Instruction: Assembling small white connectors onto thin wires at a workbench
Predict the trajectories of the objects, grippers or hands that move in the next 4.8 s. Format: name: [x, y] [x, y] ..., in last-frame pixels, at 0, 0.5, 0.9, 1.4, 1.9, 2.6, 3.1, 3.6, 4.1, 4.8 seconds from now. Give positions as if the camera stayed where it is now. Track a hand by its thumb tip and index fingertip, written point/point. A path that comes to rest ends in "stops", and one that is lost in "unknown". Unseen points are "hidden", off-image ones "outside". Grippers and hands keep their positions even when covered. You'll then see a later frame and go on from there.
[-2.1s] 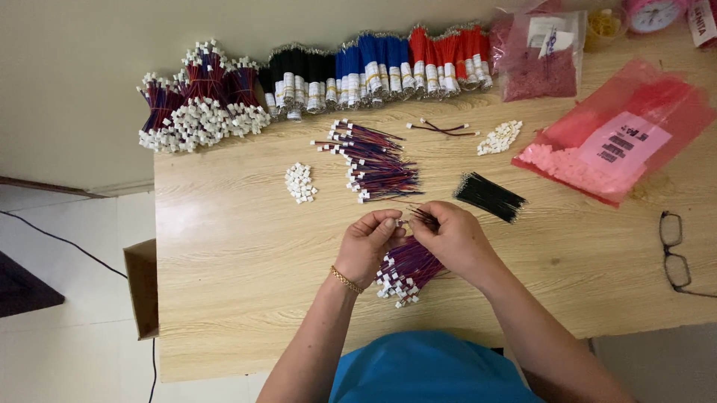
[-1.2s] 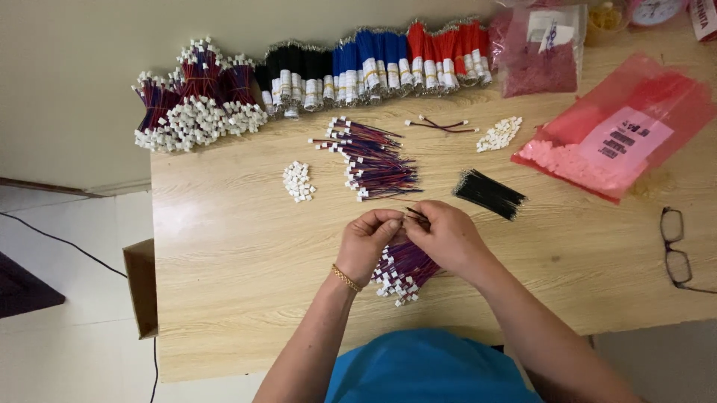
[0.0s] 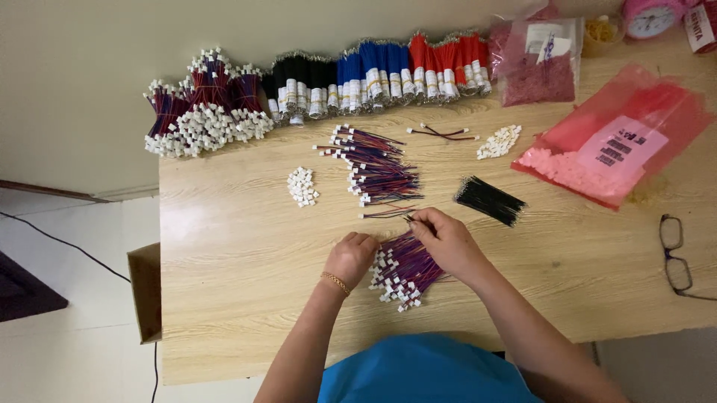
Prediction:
small bunch of black wires: [417, 222] [420, 225] [418, 228] [422, 222] [422, 218] [417, 222] [410, 219] [428, 194] [418, 222] [418, 227]
red and blue wire with white connector: hidden [387, 233] [398, 227] [399, 227] [398, 225] [395, 223] [397, 221] [388, 209] stops
left hand: [374, 248]/[376, 247] [373, 240]/[378, 236] [396, 229]/[394, 219] [392, 226]/[395, 217] [388, 222]/[389, 216] [384, 223]/[386, 214] [391, 221]/[391, 214] [369, 221]/[362, 202] [385, 255]/[382, 250] [395, 229]/[396, 224]
right hand: [414, 226]/[412, 223] [414, 230]/[413, 225] [405, 230]/[409, 226] [406, 225]/[410, 220] [409, 219]/[410, 215] [400, 222]/[406, 217] [401, 222]/[405, 216] [422, 196]/[421, 196] [410, 225]/[412, 221] [408, 230]/[405, 230]

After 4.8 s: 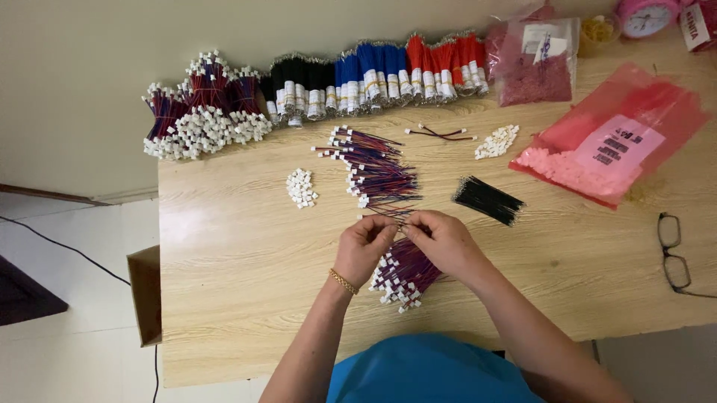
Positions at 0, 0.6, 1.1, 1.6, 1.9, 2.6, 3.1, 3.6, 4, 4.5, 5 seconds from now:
small bunch of black wires: [417, 227] [419, 225] [420, 221] [419, 222] [418, 222] [415, 222] [415, 222] [413, 221] [410, 223] [439, 191] [424, 220]
red and blue wire with white connector: [399, 227] [400, 231] [397, 225] [396, 228] [397, 228] [396, 228] [397, 228] [396, 227] [396, 227] [389, 213] hidden
left hand: [395, 229]/[395, 224] [397, 229]/[398, 228] [388, 225]/[391, 220] [386, 223]/[393, 219] [388, 223]/[393, 220] [387, 224]/[394, 220] [388, 226]/[394, 222] [389, 226]/[393, 223] [392, 228]/[396, 225] [375, 230]/[369, 213] [388, 253]/[384, 244]
right hand: [407, 230]/[405, 230] [406, 229]/[407, 226] [406, 219]/[407, 219] [404, 224]/[409, 223] [404, 225]/[409, 223] [402, 227]/[409, 223] [403, 225]/[407, 222] [401, 227]/[405, 222] [400, 228]/[405, 222] [433, 196]/[432, 190] [415, 224]/[415, 219]

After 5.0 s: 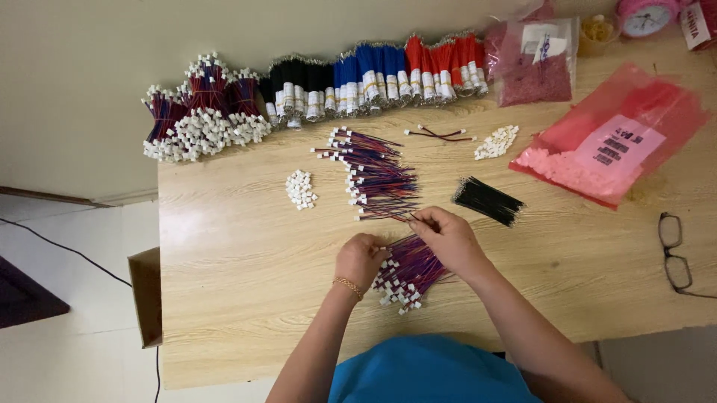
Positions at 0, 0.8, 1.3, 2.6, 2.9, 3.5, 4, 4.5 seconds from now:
small bunch of black wires: [423, 222] [418, 225] [418, 226] [426, 197] [418, 219] [411, 225] [418, 228] [420, 229]
red and blue wire with white connector: [391, 243] [397, 225] [398, 226] [387, 214] hidden hidden hidden hidden
left hand: [388, 255]/[383, 246] [388, 228]/[393, 219] [390, 229]/[394, 221] [376, 233]/[373, 210] [381, 260]/[379, 252] [386, 246]/[387, 234] [388, 230]/[390, 219] [389, 232]/[390, 219]
right hand: [414, 226]/[414, 221] [405, 225]/[409, 223] [407, 227]/[410, 225] [423, 202]/[421, 199] [414, 221]/[414, 220] [408, 227]/[405, 224] [405, 228]/[410, 229] [407, 230]/[413, 228]

